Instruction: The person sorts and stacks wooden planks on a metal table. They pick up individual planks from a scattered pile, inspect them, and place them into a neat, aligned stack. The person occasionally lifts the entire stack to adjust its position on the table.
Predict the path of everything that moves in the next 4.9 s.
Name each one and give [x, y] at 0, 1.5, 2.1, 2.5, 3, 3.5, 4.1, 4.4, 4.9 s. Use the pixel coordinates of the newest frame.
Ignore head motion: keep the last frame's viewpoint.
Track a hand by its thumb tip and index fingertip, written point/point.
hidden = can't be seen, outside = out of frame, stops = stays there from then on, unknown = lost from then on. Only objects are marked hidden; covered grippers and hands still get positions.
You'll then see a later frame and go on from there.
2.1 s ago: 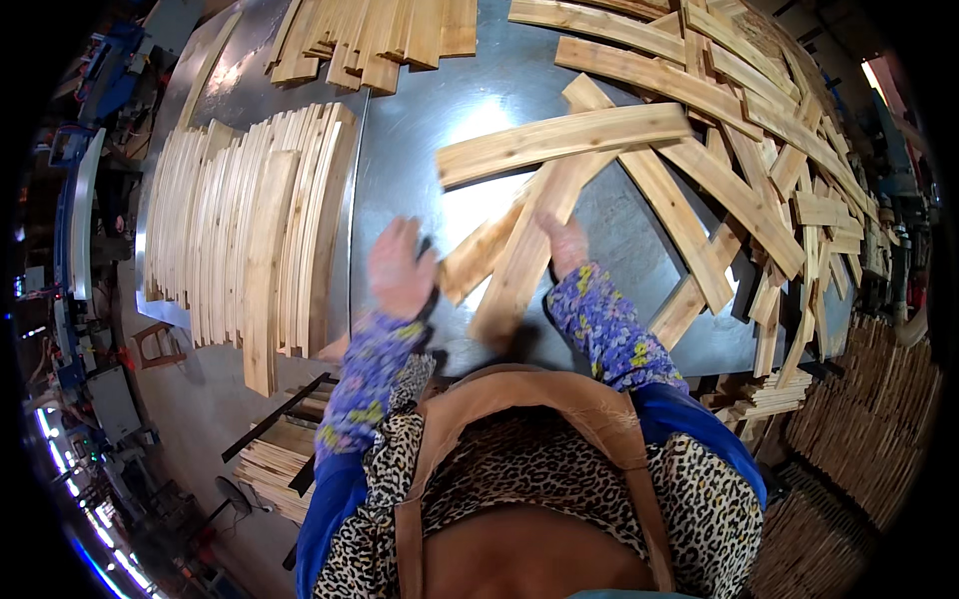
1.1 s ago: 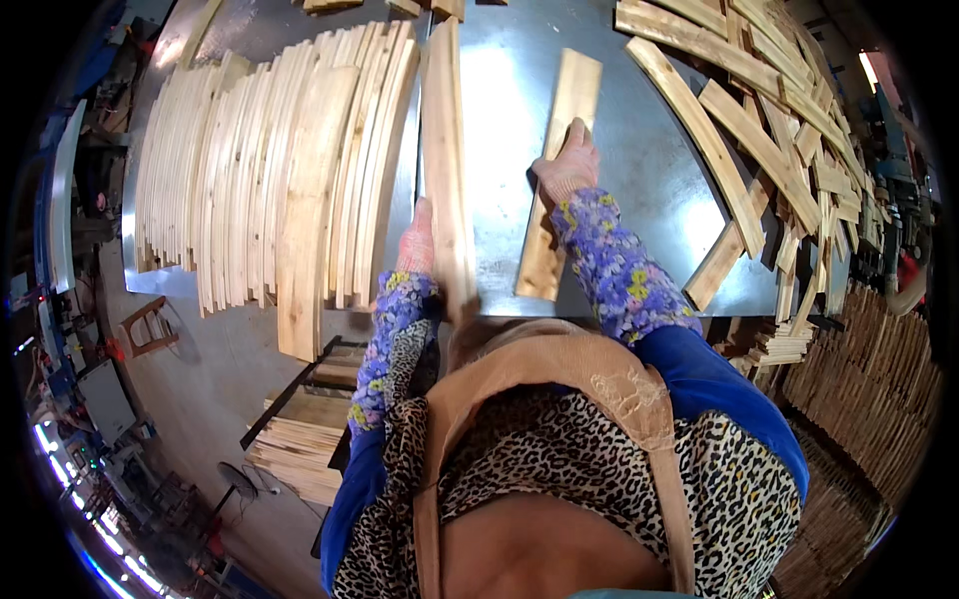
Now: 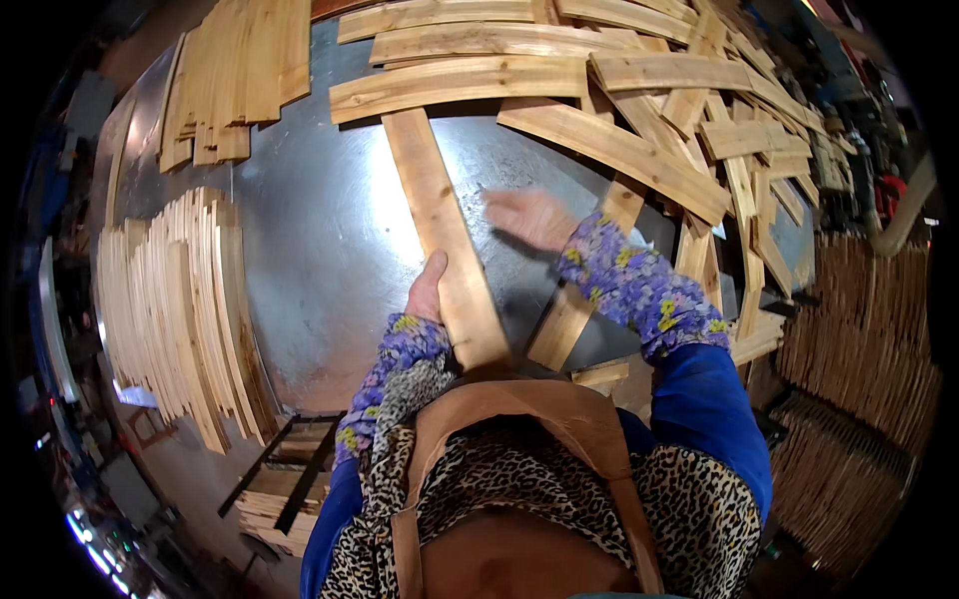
knotty wooden plank: [445, 240] [249, 266] hidden hidden hidden hidden hidden hidden hidden
wide wooden plank: [457, 81] [554, 54] [319, 253] [286, 277] [234, 317] hidden hidden hidden hidden
knotty wooden plank: [617, 153] [617, 153] [604, 242] [421, 210] [237, 304] hidden hidden hidden hidden
pale wooden plank: hidden hidden hidden hidden [619, 121] [649, 93] [336, 243] [233, 301] hidden
reddish-grained wooden plank: hidden hidden hidden hidden hidden [607, 113] [622, 105] [578, 245] [300, 278]
wide wooden plank: hidden [473, 44] [473, 44] [473, 44] [473, 44] [473, 44] [473, 44] [473, 44] [441, 50]
left hand: [446, 258]/[447, 248] [259, 335]/[232, 323] [319, 314]/[308, 308] [299, 339]/[291, 337] [263, 372]/[246, 351] [402, 258]/[385, 238] [335, 296]/[318, 301] [258, 331]/[231, 324] [306, 326]/[303, 321]
right hand: [502, 216]/[502, 174] [529, 134]/[574, 99] [584, 282]/[557, 230] [397, 206]/[415, 199] [288, 334]/[289, 303] [639, 187]/[660, 166] [628, 135]/[622, 108] [610, 260]/[592, 234] [462, 107]/[452, 57]

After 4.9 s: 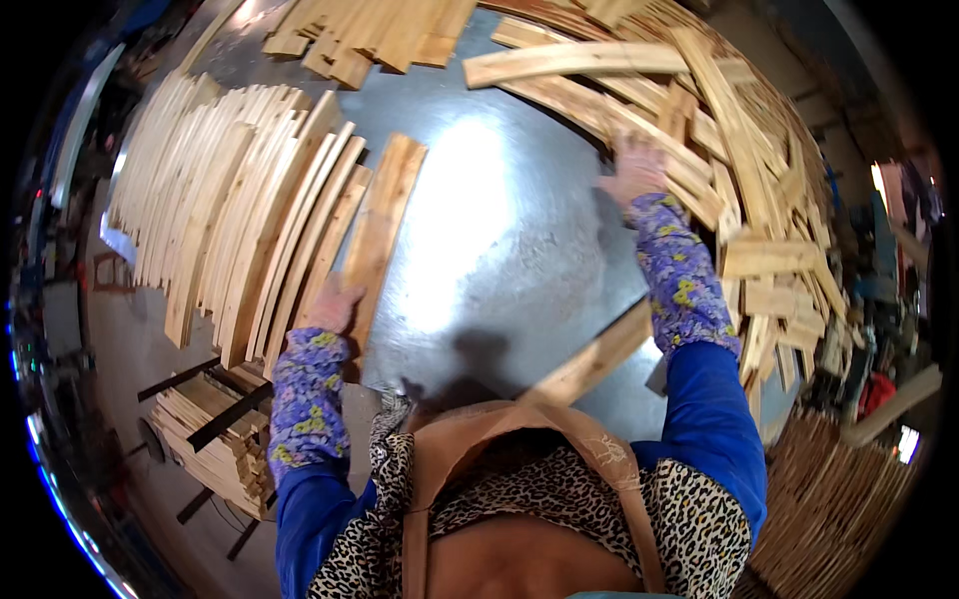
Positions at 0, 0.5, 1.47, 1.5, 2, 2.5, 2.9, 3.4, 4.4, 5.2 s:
reddish-grained wooden plank: [378, 240] [342, 250] [317, 225] [317, 225] hidden hidden hidden hidden hidden hidden
wide wooden plank: [607, 123] [569, 198] [332, 194] [334, 198] [334, 198] [334, 198] hidden hidden hidden hidden
long pale wooden plank: [599, 58] [599, 58] [556, 27] [565, 29] [578, 135] [555, 176] [339, 214] [345, 208] hidden hidden
broad wooden plank: [727, 120] [727, 120] [727, 120] [727, 120] [727, 120] [711, 102] [653, 161] [471, 144] [325, 234] [325, 234]
tan wooden plank: hidden hidden hidden hidden [690, 196] [690, 196] [690, 196] [682, 129] [283, 162] hidden
left hand: [363, 287]/[356, 279] [306, 304]/[290, 292] [311, 287]/[288, 259] [318, 278]/[293, 250] [522, 180]/[509, 126] [499, 250]/[484, 240] [320, 293]/[305, 266] [438, 194]/[428, 193] [251, 225]/[257, 203] [214, 253]/[198, 235]
right hand: [600, 180]/[615, 135] [573, 231]/[569, 212] [529, 63]/[531, 32] [548, 51]/[550, 18] [599, 146]/[592, 133] [710, 174]/[732, 170] [642, 222]/[625, 209] [632, 159]/[665, 144] [716, 261]/[739, 254] [419, 254]/[432, 218]

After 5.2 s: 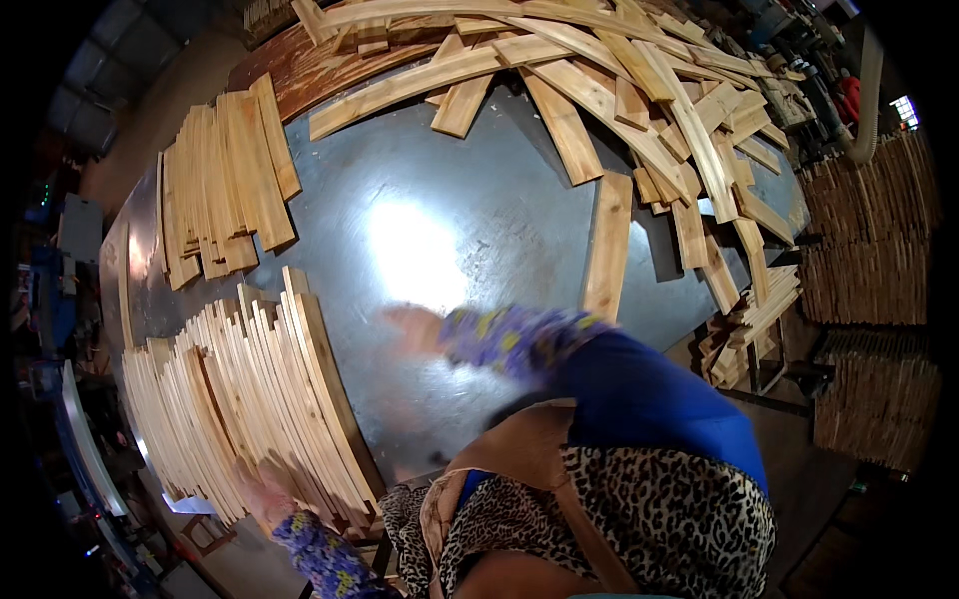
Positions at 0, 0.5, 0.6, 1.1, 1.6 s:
tan wooden plank: [563, 127] [521, 141] [510, 207] [393, 346] [340, 400]
broad wooden plank: hidden [563, 12] [563, 12] [519, 54] [424, 184]
left hand: [262, 461]/[241, 458] [466, 245]/[460, 243] [497, 238]/[497, 242] [423, 436]/[406, 437] [459, 292]/[427, 278]
right hand: [398, 342]/[385, 308] [521, 221]/[533, 188] [512, 288]/[508, 259] [497, 106]/[495, 130] [486, 294]/[487, 296]

